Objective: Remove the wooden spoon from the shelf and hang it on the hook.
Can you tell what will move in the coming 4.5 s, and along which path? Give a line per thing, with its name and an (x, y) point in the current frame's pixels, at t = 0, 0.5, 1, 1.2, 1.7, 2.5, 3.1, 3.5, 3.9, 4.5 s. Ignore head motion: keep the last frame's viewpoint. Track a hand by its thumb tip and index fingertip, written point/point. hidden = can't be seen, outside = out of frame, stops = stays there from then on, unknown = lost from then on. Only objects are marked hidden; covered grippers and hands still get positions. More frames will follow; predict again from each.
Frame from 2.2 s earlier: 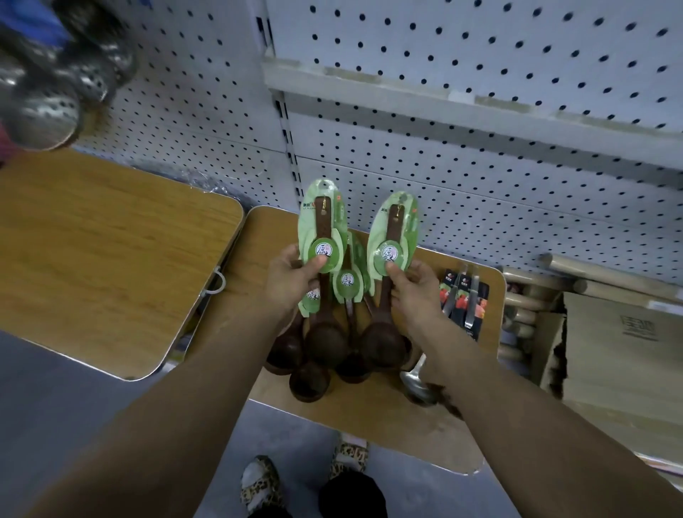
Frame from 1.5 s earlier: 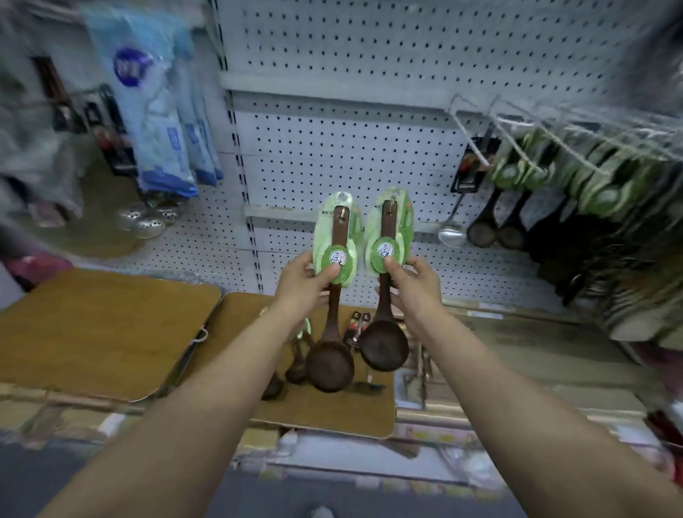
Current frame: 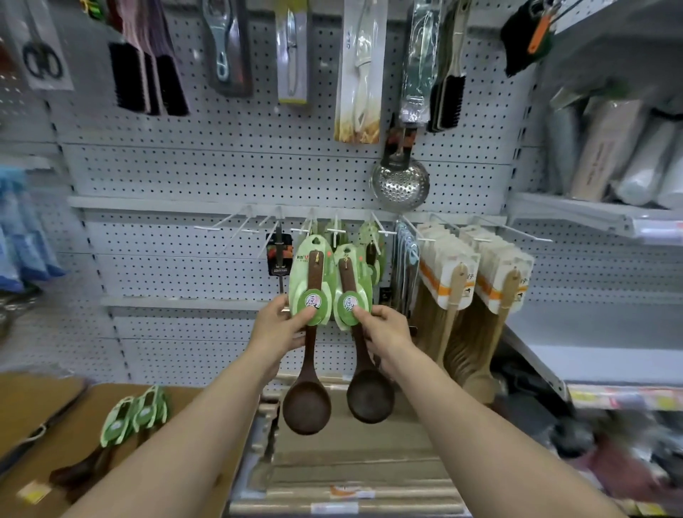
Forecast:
wooden spoon with green card: (357, 331) (340, 321) (336, 298) (333, 289) (333, 280) (330, 266) hidden hidden hidden hidden
wooden spoon with green card: (311, 331) (295, 330) (286, 330) (283, 329) (283, 329) (312, 345) (331, 325) (333, 321) (330, 298) (334, 289)
left hand: (315, 308)/(308, 298) (295, 307)/(290, 299) (283, 310)/(278, 300) (280, 309)/(277, 303) (282, 309)/(279, 304) (313, 326)/(308, 318) (333, 318)/(331, 317) (334, 318)/(333, 314) (332, 292)/(331, 290) (334, 288)/(334, 282)
right hand: (349, 309)/(354, 314) (337, 302)/(340, 306) (334, 285)/(339, 288) (331, 276)/(342, 281) (333, 270)/(342, 273) (312, 302)/(316, 298) (333, 278)/(336, 272) (335, 278)/(338, 272) (333, 262)/(338, 262) (337, 262)/(341, 258)

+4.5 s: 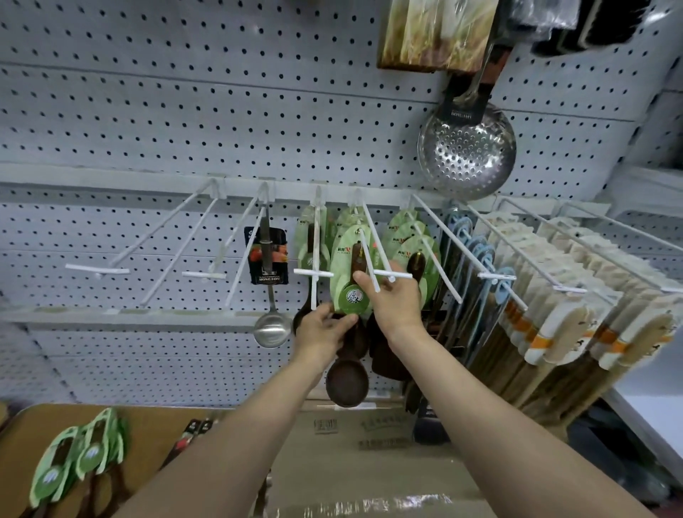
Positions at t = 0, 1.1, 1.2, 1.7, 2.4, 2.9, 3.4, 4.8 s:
wooden spoon with green card: (351, 312) (356, 284) stops
wooden spoon with green card: (45, 500) (45, 500) (45, 500) (45, 500) (45, 500) (42, 503) (49, 506) outside
wooden spoon with green card: (91, 472) (91, 472) (91, 472) (91, 472) (91, 472) (90, 476) (100, 470) (64, 514)
left hand: (356, 318)/(354, 310) (160, 398)/(149, 328) (84, 415)/(77, 337) outside outside (34, 470)/(16, 481) (44, 474)/(28, 483) outside
right hand: (361, 280)/(368, 274) (237, 396)/(253, 321) (171, 409)/(192, 324) outside (30, 442)/(69, 410) (75, 458)/(109, 447) (87, 458)/(116, 438) (53, 472)/(91, 456)

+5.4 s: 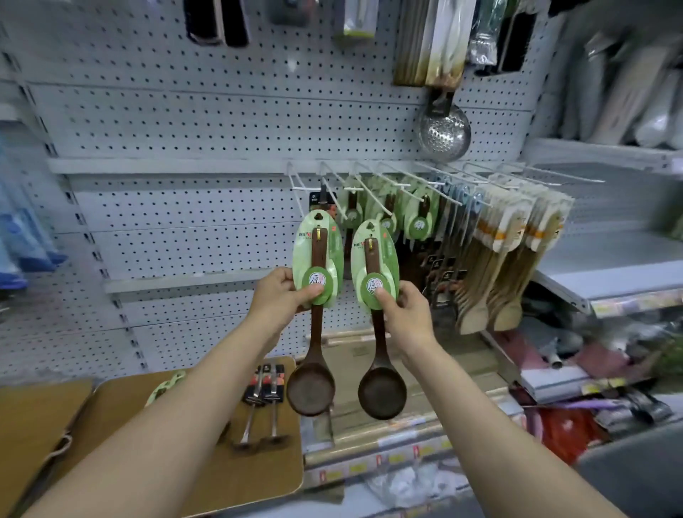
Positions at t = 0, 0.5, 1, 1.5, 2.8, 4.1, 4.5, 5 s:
wooden spoon with green card: (317, 310) (395, 298) (407, 281) (395, 262) (387, 242) stops
wooden spoon with green card: (378, 315) (454, 294) (459, 284) (454, 283) (402, 294) (351, 256) (356, 249) (355, 234)
left hand: (321, 289)/(309, 279) (405, 277)/(394, 269) (421, 258)/(410, 252) (407, 245)/(397, 240) (408, 251)/(405, 248) (361, 223)/(358, 218) (359, 231)/(349, 226) (318, 276)/(302, 247)
right hand: (377, 287)/(379, 289) (453, 266)/(452, 268) (464, 257)/(462, 257) (461, 259)/(459, 257) (410, 269)/(404, 274) (358, 243)/(357, 253) (360, 249)/(370, 253) (357, 265)/(355, 240)

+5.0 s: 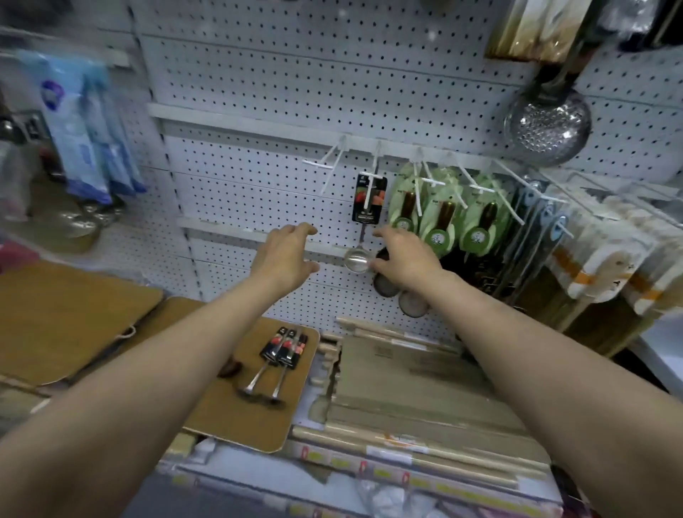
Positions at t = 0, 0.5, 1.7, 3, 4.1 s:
wooden spoon with green card: (186, 346) (186, 346) (182, 341) (160, 322) (352, 288)
wooden spoon with green card: (225, 337) (225, 337) (225, 343) (222, 308) (406, 297)
left hand: (319, 261)/(313, 227) (216, 236)/(205, 205) (191, 332)/(177, 339) (173, 312)/(164, 308) (361, 276)/(349, 270)
right hand: (365, 261)/(377, 234) (247, 240)/(254, 206) (214, 329)/(227, 334) (223, 287)/(236, 288) (409, 269)/(418, 267)

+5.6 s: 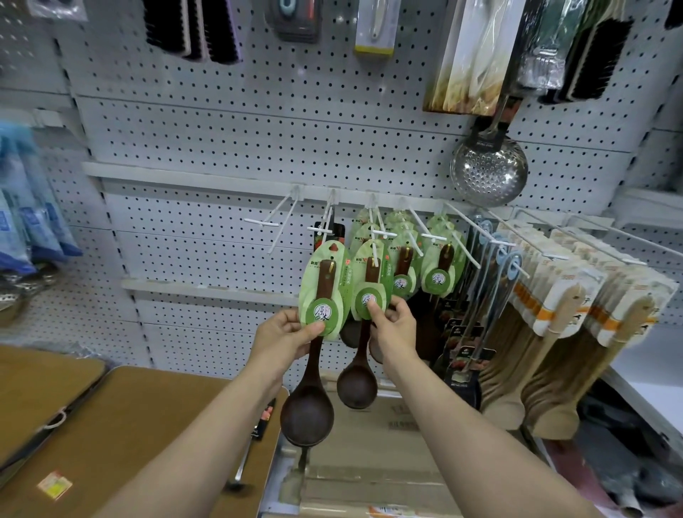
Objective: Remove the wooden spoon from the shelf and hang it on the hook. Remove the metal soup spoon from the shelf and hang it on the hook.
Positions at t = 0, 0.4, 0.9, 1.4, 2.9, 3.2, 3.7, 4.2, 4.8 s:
wooden spoon with green card: (317, 340) (303, 340) (331, 344) (353, 354) (363, 314) (362, 307) stops
wooden spoon with green card: (366, 320) (366, 312) (368, 281) hidden hidden hidden hidden hidden hidden
left hand: (324, 326)/(312, 320) (310, 328)/(298, 321) (339, 333)/(325, 326) (360, 347)/(354, 347) (358, 313)/(344, 310) (301, 316)/(286, 294) (148, 289)/(149, 255) (158, 313)/(156, 290) (229, 403)/(222, 404)
right hand: (365, 301)/(373, 298) (367, 294)/(375, 291) (353, 284)/(347, 294) (364, 301)/(367, 299) (366, 280)/(371, 279) (353, 296)/(380, 293) (188, 286)/(213, 246) (189, 321)/(212, 296) (258, 409)/(262, 414)

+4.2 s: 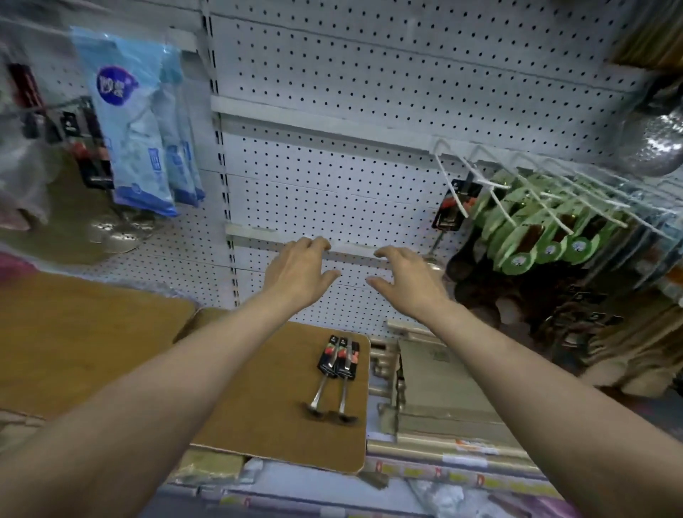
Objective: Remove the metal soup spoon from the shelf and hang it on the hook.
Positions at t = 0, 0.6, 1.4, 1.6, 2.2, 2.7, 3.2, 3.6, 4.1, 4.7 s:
metal soup spoon with black card: (326, 373) (326, 373) (332, 371) (334, 376) (330, 387) (383, 365) (497, 331) (494, 315) (464, 270) (460, 248)
metal soup spoon with black card: (346, 377) (346, 377) (353, 375) (364, 374) (375, 391) (450, 399) (590, 365) (600, 350) (545, 319) (532, 309)
left hand: (340, 267)/(326, 243) (334, 348)/(323, 348) (337, 356)/(325, 357) (339, 360)/(326, 362) (337, 369)/(332, 367) (396, 343)/(391, 334) (508, 300)/(504, 298) (500, 284)/(497, 284) (475, 247)/(468, 245) (469, 232)/(466, 230)
right hand: (368, 277)/(378, 252) (357, 354)/(363, 359) (353, 359)/(355, 356) (364, 358)/(365, 355) (380, 362)/(375, 363) (454, 358)/(445, 357) (596, 321)/(583, 324) (597, 306)/(585, 303) (548, 284)/(537, 276) (538, 277)/(528, 268)

